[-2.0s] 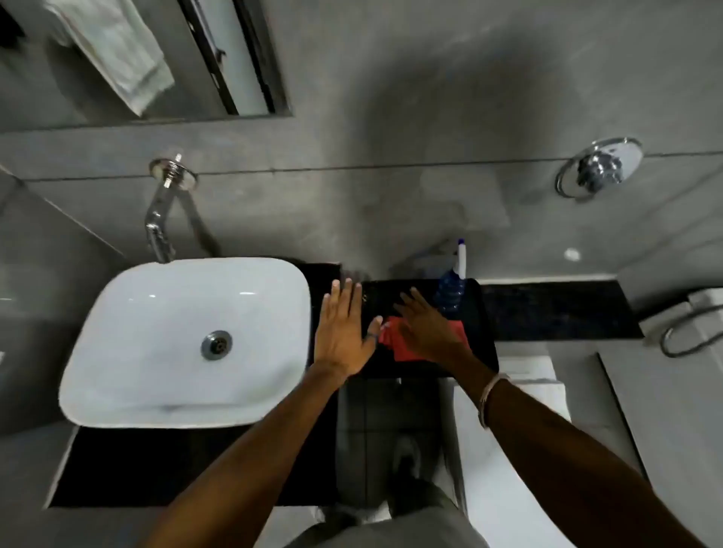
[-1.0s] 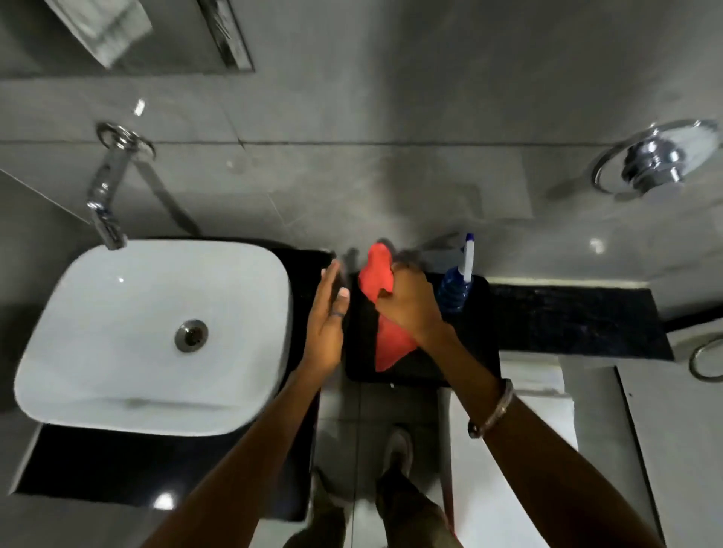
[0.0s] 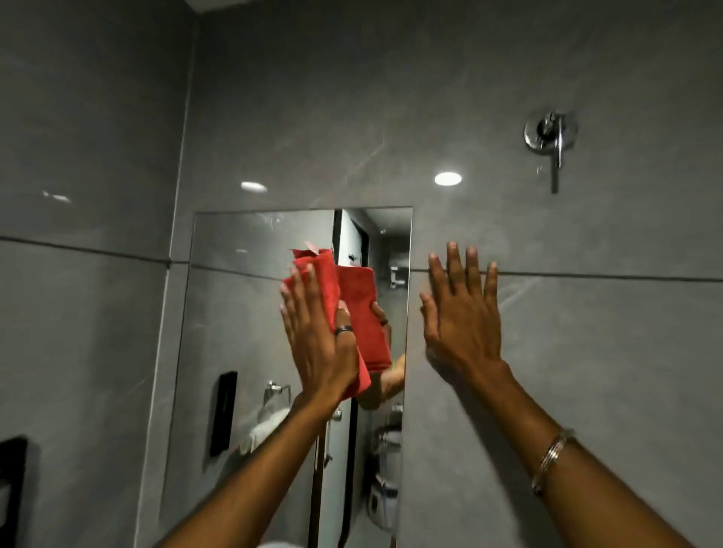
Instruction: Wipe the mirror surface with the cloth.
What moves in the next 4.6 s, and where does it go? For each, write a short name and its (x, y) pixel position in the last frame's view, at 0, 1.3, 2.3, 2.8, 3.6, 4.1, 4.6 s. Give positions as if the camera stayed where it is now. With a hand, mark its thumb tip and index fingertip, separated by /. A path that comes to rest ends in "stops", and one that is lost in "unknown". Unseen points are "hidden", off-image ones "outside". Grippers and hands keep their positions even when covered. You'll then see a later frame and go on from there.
red cloth: (330, 321) (388, 250) (372, 360) (366, 461) (365, 512) (383, 309) (358, 251)
left hand: (335, 301)/(298, 266) (410, 235)/(394, 198) (402, 347)/(382, 311) (398, 454)/(375, 414) (394, 503)/(378, 459) (410, 291)/(394, 255) (387, 235)/(376, 196)
right hand: (425, 293)/(440, 252) (438, 296)/(446, 254) (428, 337)/(441, 297) (421, 392)/(436, 355) (425, 390)/(433, 351) (421, 264)/(425, 227) (407, 208)/(394, 178)

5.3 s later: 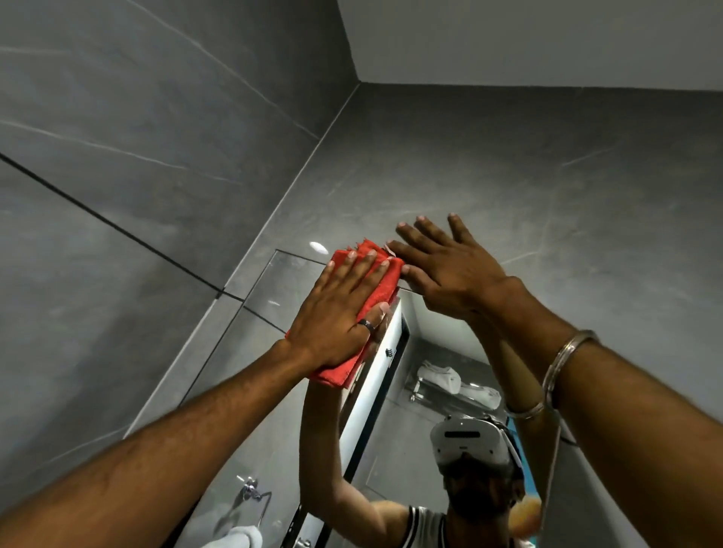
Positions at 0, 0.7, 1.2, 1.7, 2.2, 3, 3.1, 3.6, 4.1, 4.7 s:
red cloth: (348, 315) (276, 289) (240, 361) outside outside outside outside (388, 534) (338, 331) (449, 518)
left hand: (382, 305)/(379, 256) (301, 278)/(300, 238) (261, 355)/(262, 310) outside/(130, 521) outside outside outside (435, 517)/(423, 441) (368, 312)/(355, 268) (508, 510)/(474, 428)
right hand: (401, 262)/(390, 235) (341, 243)/(337, 216) (276, 296)/(287, 262) outside/(172, 486) outside outside outside (511, 514)/(531, 437) (504, 393)/(506, 334) outside/(569, 474)

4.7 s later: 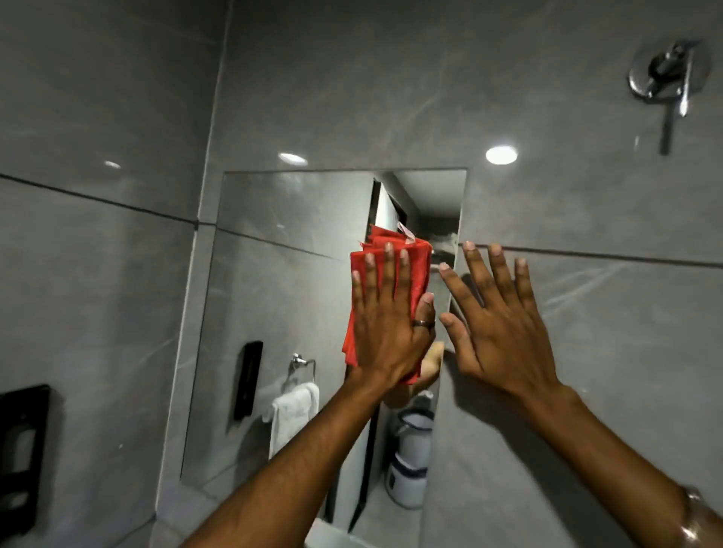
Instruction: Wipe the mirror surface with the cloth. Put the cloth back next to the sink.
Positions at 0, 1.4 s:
red cloth: (387, 311) outside
left hand: (425, 295)/(396, 252) outside
right hand: (444, 311)/(449, 257) outside

